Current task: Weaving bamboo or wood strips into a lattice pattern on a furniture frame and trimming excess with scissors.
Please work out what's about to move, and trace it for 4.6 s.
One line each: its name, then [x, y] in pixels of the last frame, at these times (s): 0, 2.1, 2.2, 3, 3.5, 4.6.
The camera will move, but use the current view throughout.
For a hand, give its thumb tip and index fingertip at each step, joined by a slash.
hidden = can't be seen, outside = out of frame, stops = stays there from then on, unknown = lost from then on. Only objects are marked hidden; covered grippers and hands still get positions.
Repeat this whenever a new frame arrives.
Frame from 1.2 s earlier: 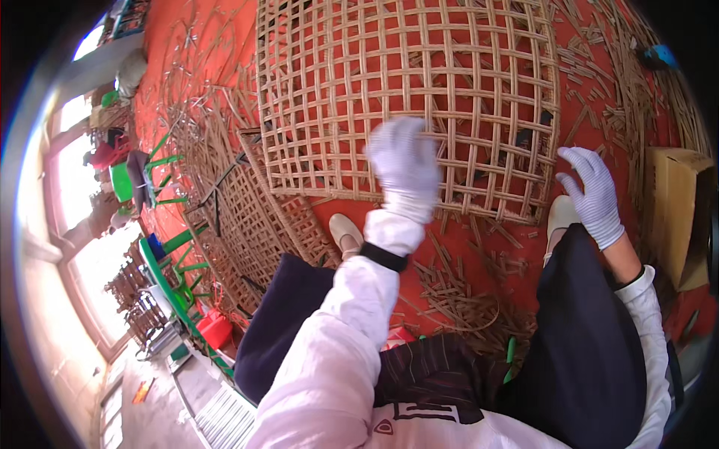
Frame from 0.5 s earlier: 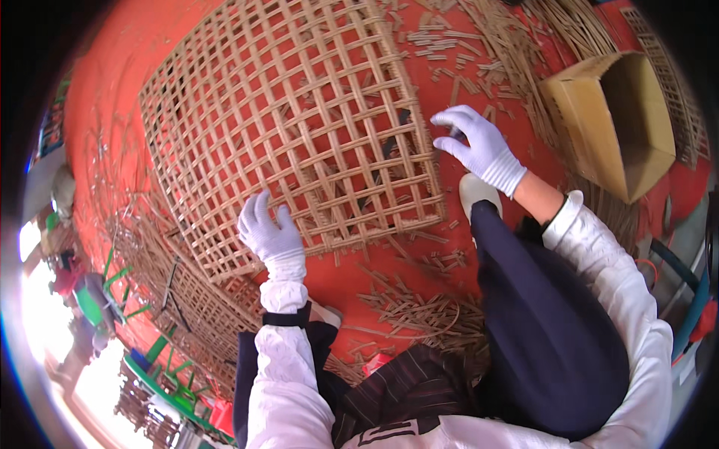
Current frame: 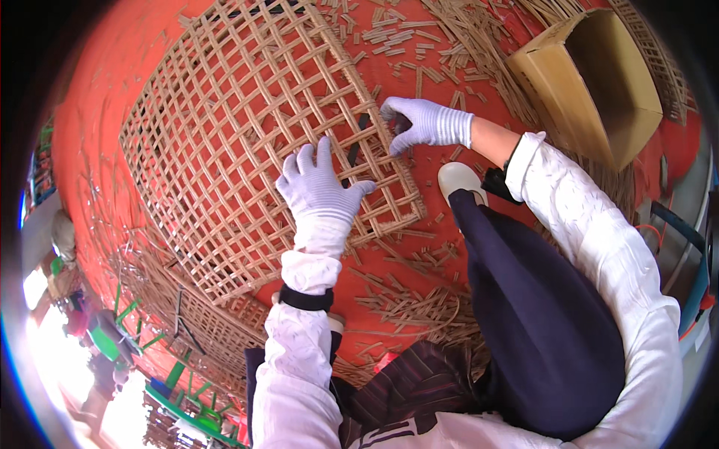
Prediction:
left hand: [368, 186]/[327, 139] [377, 157]/[348, 130] [377, 156]/[348, 130] [327, 176]/[306, 153] [352, 165]/[316, 133] [355, 173]/[325, 146]
right hand: [389, 149]/[382, 119] [381, 141]/[391, 121] [382, 140]/[392, 121] [412, 109]/[406, 95] [384, 132]/[385, 108] [396, 119]/[399, 98]

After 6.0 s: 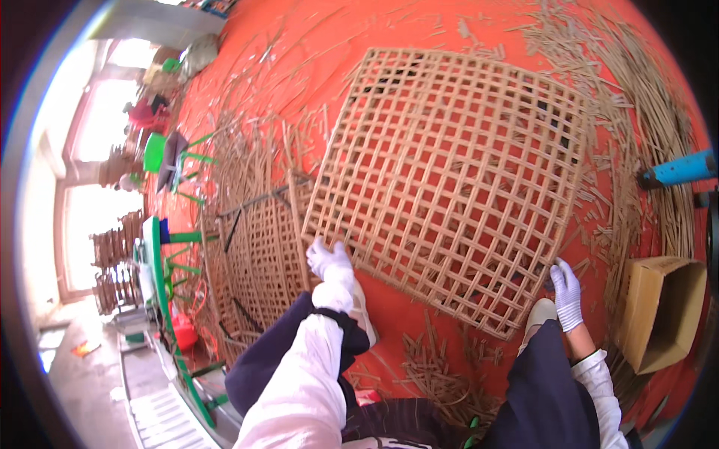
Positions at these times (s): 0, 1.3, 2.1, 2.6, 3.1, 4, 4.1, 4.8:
woven lattice furniture frame: [449, 174] [492, 153] [510, 163] [526, 127] [513, 137] [500, 82] [509, 78] [556, 113]
left hand: [341, 246]/[322, 240] [331, 211]/[336, 213] [286, 134]/[325, 150] [397, 141]/[414, 155] [394, 166]/[415, 182] [358, 126]/[367, 132] [367, 132]/[374, 138] [426, 149]/[421, 157]
right hand: [556, 268]/[555, 261] [638, 217]/[632, 218] unknown

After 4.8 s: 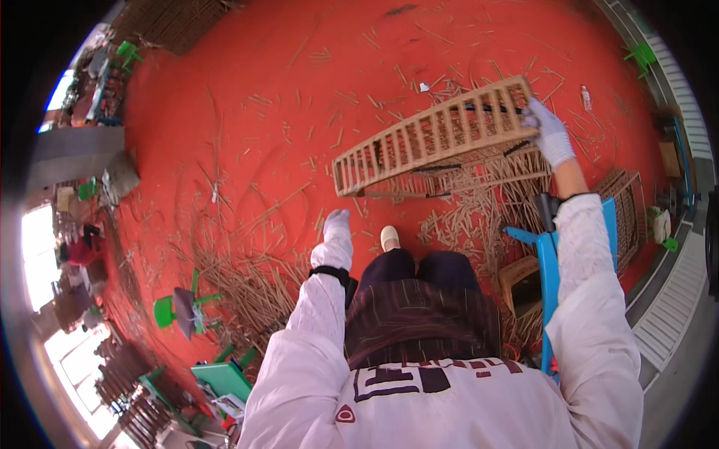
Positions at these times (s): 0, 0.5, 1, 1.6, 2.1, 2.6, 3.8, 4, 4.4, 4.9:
woven lattice furniture frame: [440, 146] [476, 180] [440, 179] [452, 155] [460, 148] [455, 145] [452, 147] [456, 145] stops
left hand: [343, 211]/[340, 217] [355, 213]/[371, 217] [330, 221]/[338, 209] [388, 191]/[380, 179] [428, 173]/[411, 154] [408, 205]/[398, 193] [408, 345]/[405, 341] [401, 343]/[399, 338] [394, 340]/[394, 335] [394, 338]/[393, 332]
right hand: [531, 100]/[523, 111] [597, 150]/[591, 157] [581, 167]/[575, 172] [536, 160]/[543, 150] [484, 141]/[480, 120] [468, 141]/[467, 128] [469, 136]/[472, 125] [472, 134]/[475, 124] stops

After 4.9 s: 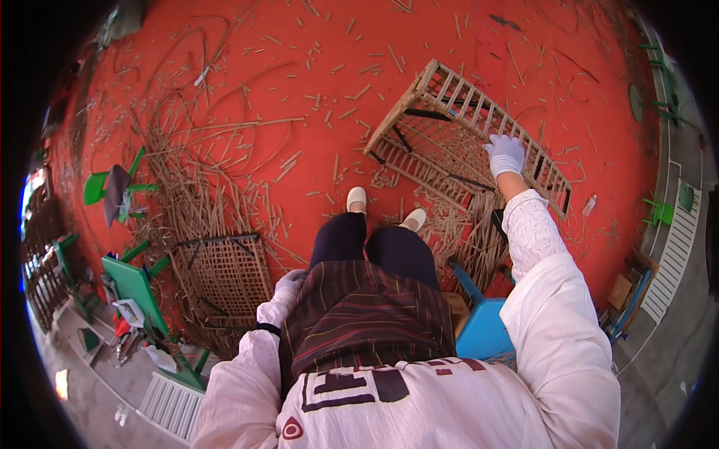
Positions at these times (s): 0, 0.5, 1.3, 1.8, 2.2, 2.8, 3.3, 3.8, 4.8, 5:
woven lattice furniture frame: [463, 143] [463, 145] [462, 155] [458, 171] [432, 191] [414, 192] [384, 223] [404, 178] [515, 115] [530, 151]
left hand: [304, 278]/[306, 272] [303, 274]/[306, 268] [308, 259]/[309, 252] [317, 214]/[319, 207] [328, 123]/[329, 134] [288, 151]/[288, 154] [279, 157]/[271, 172] [296, 102]/[292, 117] outside/[419, 3] [507, 17]/[489, 31]
right hand: [486, 147]/[495, 142] [486, 153]/[494, 145] [479, 172]/[489, 166] [449, 195]/[459, 189] [408, 216]/[417, 207] [519, 219]/[519, 232] [474, 264]/[474, 276] [499, 244]/[483, 264] [532, 218]/[504, 225] [522, 247]/[495, 251]

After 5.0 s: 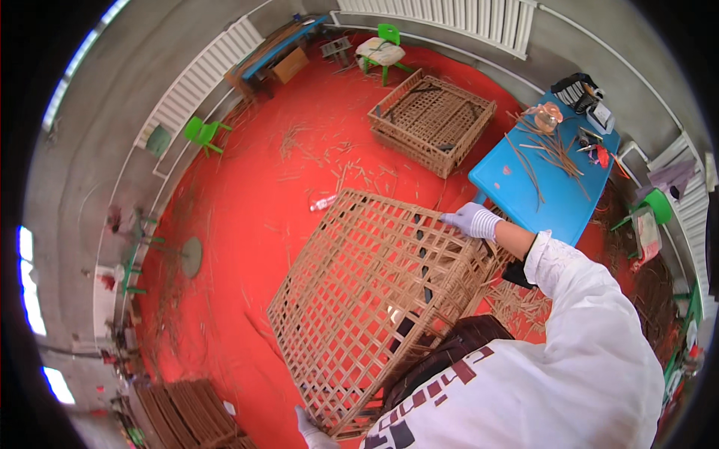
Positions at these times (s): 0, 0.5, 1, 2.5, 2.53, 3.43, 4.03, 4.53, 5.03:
woven lattice furniture frame: [371, 297] [417, 226] [440, 199] [459, 161] [458, 159] [419, 139] [381, 124] [400, 136] [376, 138]
left hand: [289, 408]/[311, 401] [288, 268]/[300, 279] [310, 186]/[319, 202] [375, 153]/[367, 171] [375, 153]/[368, 169] [338, 144]/[341, 151] [298, 128]/[299, 138] [305, 132]/[302, 147] [289, 118]/[285, 136]
right hand: [441, 220]/[461, 231] [539, 219]/[538, 239] [556, 243]/[548, 266] [546, 191]/[542, 206] [545, 190]/[540, 204] [513, 171]/[506, 184] [498, 159]/[491, 182] [529, 193]/[520, 215] [522, 206]/[516, 228]

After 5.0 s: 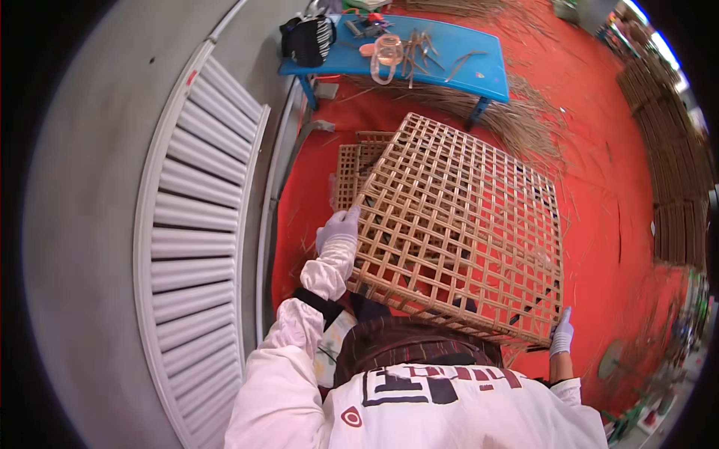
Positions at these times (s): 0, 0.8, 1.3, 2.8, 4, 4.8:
woven lattice furniture frame: [463, 224] [518, 232] [557, 193] [511, 192] [469, 183] [461, 199]
left hand: [357, 208]/[352, 217] [400, 208]/[391, 214] [469, 167]/[454, 169] [422, 186]/[407, 194] [404, 225]/[406, 232] [428, 237]/[424, 235]
right hand: [570, 304]/[558, 322] [595, 302]/[582, 317] [612, 266]/[605, 278] [567, 259]/[556, 265] [548, 205]/[547, 215] [509, 234]/[516, 235]

